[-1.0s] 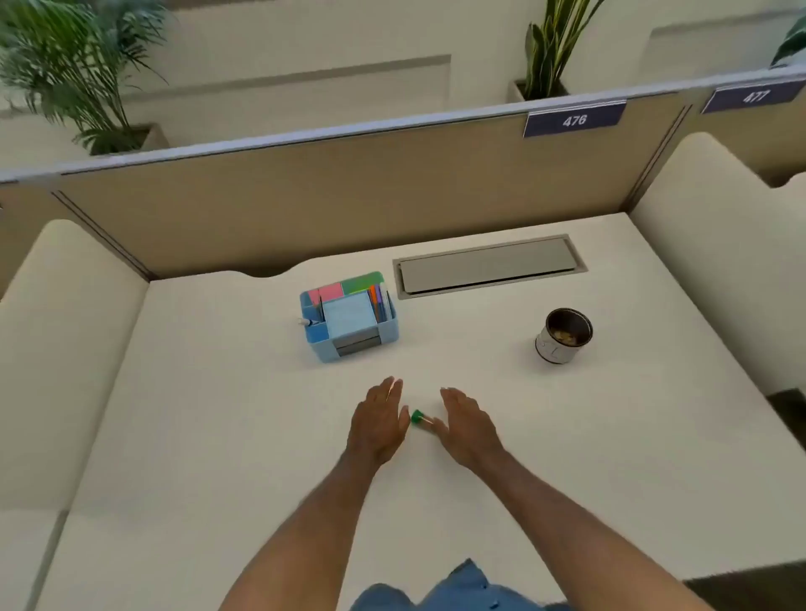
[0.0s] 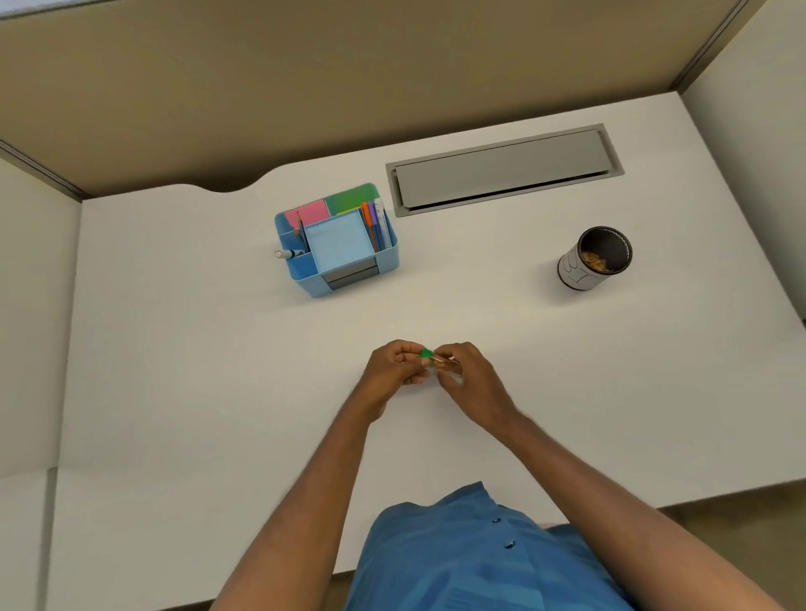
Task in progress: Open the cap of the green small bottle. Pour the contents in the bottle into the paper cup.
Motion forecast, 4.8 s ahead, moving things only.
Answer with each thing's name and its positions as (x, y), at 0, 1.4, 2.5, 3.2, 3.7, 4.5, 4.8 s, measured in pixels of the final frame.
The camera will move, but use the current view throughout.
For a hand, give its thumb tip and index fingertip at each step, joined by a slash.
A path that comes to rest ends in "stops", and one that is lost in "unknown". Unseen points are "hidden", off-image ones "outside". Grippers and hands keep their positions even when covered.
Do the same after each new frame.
green bottle cap: (426, 354) (452, 363) (464, 358) (436, 354) (439, 358) (438, 335) (438, 335)
small clear bottle: (442, 360) (473, 371) (491, 367) (555, 324) (598, 319) (639, 254) (630, 256)
left hand: (426, 364)/(423, 354) (451, 368)/(453, 357) (455, 359)/(461, 349) (439, 360)/(434, 348) (447, 360)/(436, 343) (621, 270)/(581, 226) (618, 269)/(584, 232)
right hand: (440, 374)/(438, 355) (461, 380)/(461, 358) (480, 374)/(482, 354) (548, 339)/(554, 321) (595, 333)/(601, 316) (627, 259)/(631, 241) (620, 264)/(623, 247)

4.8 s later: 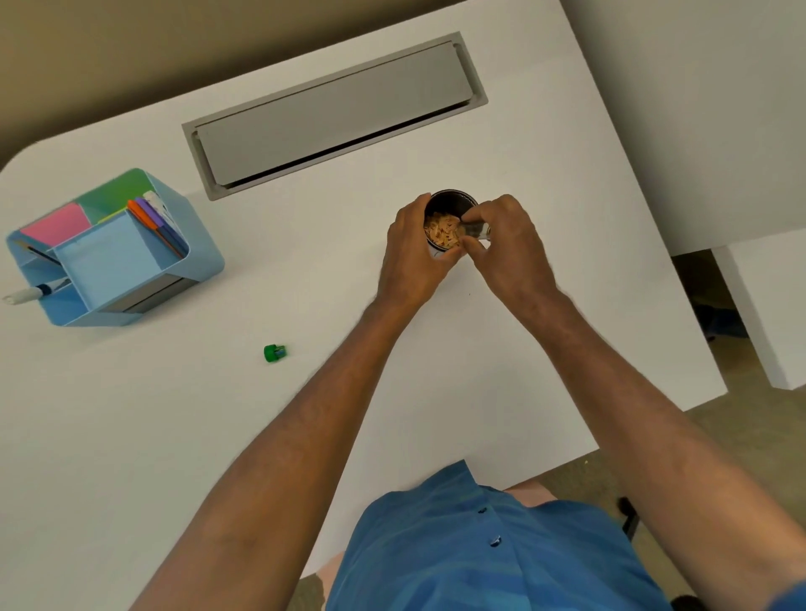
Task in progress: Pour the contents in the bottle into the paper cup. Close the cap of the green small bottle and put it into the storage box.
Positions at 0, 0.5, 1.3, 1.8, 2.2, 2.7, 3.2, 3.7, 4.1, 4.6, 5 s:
green bottle cap: (273, 353) (273, 353) (273, 353) (276, 369) (271, 418) (244, 438) (232, 440) (237, 443) (242, 443) (154, 399) (27, 281)
small clear bottle: (475, 229) (479, 233) (436, 318) (359, 369) (310, 416) (278, 439) (267, 434) (263, 439) (266, 439) (180, 396) (35, 296)
left hand: (466, 245)/(428, 199) (461, 251)/(419, 200) (295, 359)/(281, 328) (285, 376)/(277, 360) (282, 427)/(280, 407) (245, 435)/(249, 419) (231, 443)/(236, 419) (239, 445)/(242, 424) (242, 445)/(243, 427) (161, 398)/(153, 370) (33, 327)/(24, 319)
right hand: (466, 239)/(468, 217) (472, 246)/(479, 220) (430, 325)/(432, 305) (361, 388)/(364, 367) (307, 427)/(299, 402) (264, 447)/(256, 423) (254, 442)/(261, 425) (258, 430)/(265, 438) (262, 427)/(266, 435) (169, 410)/(159, 382) (36, 303)/(17, 271)

